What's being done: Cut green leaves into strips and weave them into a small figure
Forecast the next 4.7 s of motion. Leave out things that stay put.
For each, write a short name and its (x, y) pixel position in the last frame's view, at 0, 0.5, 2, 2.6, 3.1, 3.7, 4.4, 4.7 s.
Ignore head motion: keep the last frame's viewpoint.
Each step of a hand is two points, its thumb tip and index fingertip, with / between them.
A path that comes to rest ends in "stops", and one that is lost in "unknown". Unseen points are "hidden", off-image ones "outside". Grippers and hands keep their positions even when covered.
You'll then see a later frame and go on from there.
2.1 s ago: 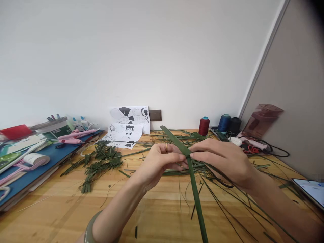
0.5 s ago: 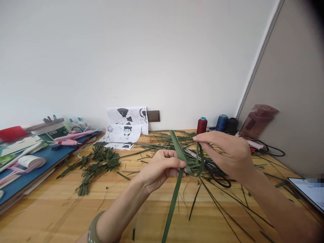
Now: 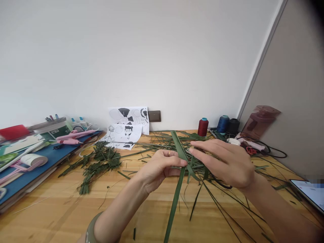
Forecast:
split green palm leaf: (186, 163) (182, 153) (163, 137) (165, 138) (186, 154) stops
left hand: (188, 163)/(187, 162) (183, 153)/(184, 152) (160, 137)/(155, 142) (165, 137)/(161, 142) (186, 154)/(186, 153) stops
right hand: (201, 157)/(189, 156) (199, 155)/(187, 153) (178, 157)/(171, 149) (190, 167)/(179, 151) (191, 152)/(186, 150) (197, 152)/(192, 154) (199, 149)/(195, 148) (195, 154)/(189, 142)

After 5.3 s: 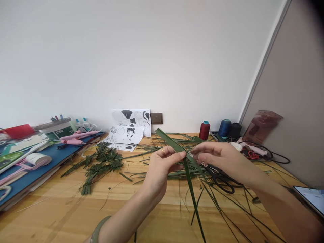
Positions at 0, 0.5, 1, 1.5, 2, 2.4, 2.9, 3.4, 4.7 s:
split green palm leaf: (185, 155) (190, 161) (196, 172) (190, 166) (194, 173) (180, 153) (181, 154) (189, 165) (190, 161)
left hand: (185, 153)/(184, 154) (193, 161)/(192, 162) (199, 171)/(197, 172) (193, 165)/(191, 167) (199, 174)/(195, 176) (183, 152)/(179, 157) (184, 152)/(182, 155) (191, 164)/(186, 168) (192, 161)/(193, 163)
right hand: (195, 155)/(190, 153) (197, 155)/(192, 157) (210, 138)/(211, 129) (210, 146)/(202, 142) (208, 143)/(205, 141) (201, 154)/(199, 166) (197, 149)/(193, 149) (206, 147)/(198, 137) (200, 155)/(191, 149)

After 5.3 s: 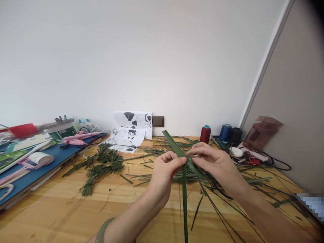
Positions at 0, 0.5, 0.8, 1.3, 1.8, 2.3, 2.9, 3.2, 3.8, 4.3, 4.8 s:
split green palm leaf: (186, 159) (173, 149) (165, 142) (180, 151) (191, 160) (189, 158) (191, 168) (191, 168) (193, 165) (192, 162) (202, 176)
left hand: (186, 158)/(179, 164) (172, 148)/(165, 156) (164, 142)/(160, 147) (177, 149)/(173, 153) (197, 166)/(193, 166) (189, 158)/(189, 162) (190, 172)/(189, 146) (196, 178)/(194, 179) (194, 164)/(187, 165) (190, 161)/(186, 161) (192, 181)/(202, 183)
right hand: (193, 157)/(188, 153) (180, 166)/(183, 177) (176, 184)/(181, 195) (188, 165)/(185, 168) (195, 162)/(200, 174) (193, 163)/(195, 172) (197, 168)/(199, 179) (196, 170)/(200, 184) (196, 167)/(200, 180) (196, 165)/(197, 178) (206, 163)/(201, 167)

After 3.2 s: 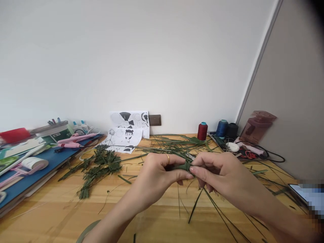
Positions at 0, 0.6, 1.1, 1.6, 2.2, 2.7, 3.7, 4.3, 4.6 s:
split green palm leaf: (187, 165) (188, 162) (187, 159) (197, 172) (191, 171) (192, 170) stops
left hand: (192, 175)/(190, 176) (189, 162)/(183, 162) (186, 159)/(181, 159) (188, 178)/(196, 180) (180, 180)/(190, 175) (180, 170)/(190, 166) (180, 180)/(188, 170) (184, 183)/(187, 175) (180, 186)/(189, 171)
right hand: (191, 167)/(195, 181) (191, 165)/(196, 177) (191, 162)/(192, 175) (200, 159)/(196, 164) (197, 172)/(199, 184) (195, 172)/(191, 176) (192, 161)/(192, 167) (193, 168)/(200, 174) (195, 165)/(195, 170)

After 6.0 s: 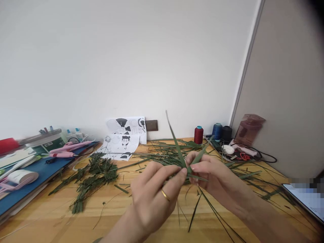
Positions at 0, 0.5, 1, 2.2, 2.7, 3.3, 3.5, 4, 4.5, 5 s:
split green palm leaf: (188, 172) (175, 162) (175, 158) (180, 162) (183, 163) (190, 168) (187, 166) (168, 152) (173, 154) (180, 161)
left hand: (177, 177)/(187, 174) (175, 163)/(171, 165) (174, 161)/(172, 160) (173, 175)/(179, 168) (177, 176)/(183, 171) (185, 175)/(189, 174) (187, 172)/(187, 171) (167, 154)/(163, 151) (173, 155)/(171, 156) (179, 164)/(178, 164)
right hand: (191, 164)/(191, 162) (218, 156)/(211, 155) (235, 167)/(231, 174) (184, 161)/(192, 138) (189, 161)/(183, 166) (187, 155)/(184, 158) (187, 154)/(186, 157) (188, 153)/(189, 157) (188, 157)/(188, 149) (183, 169)/(183, 171)

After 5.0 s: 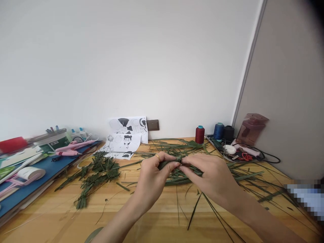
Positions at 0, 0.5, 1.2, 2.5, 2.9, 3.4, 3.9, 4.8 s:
split green palm leaf: (179, 160) (181, 163) (183, 164) (184, 166) (183, 163) (169, 153) (175, 157) (181, 162)
left hand: (177, 163)/(177, 163) (177, 166)/(179, 164) (180, 163)/(181, 161) (179, 168)/(185, 167) (183, 167)/(181, 167) (171, 152)/(170, 152) (176, 157)/(174, 156) (185, 165)/(178, 166)
right hand: (181, 168)/(182, 170) (182, 167)/(181, 171) (188, 169)/(189, 177) (192, 167)/(186, 167) (190, 166)/(187, 174) (201, 158)/(195, 155) (188, 162)/(182, 167) (190, 165)/(186, 160)

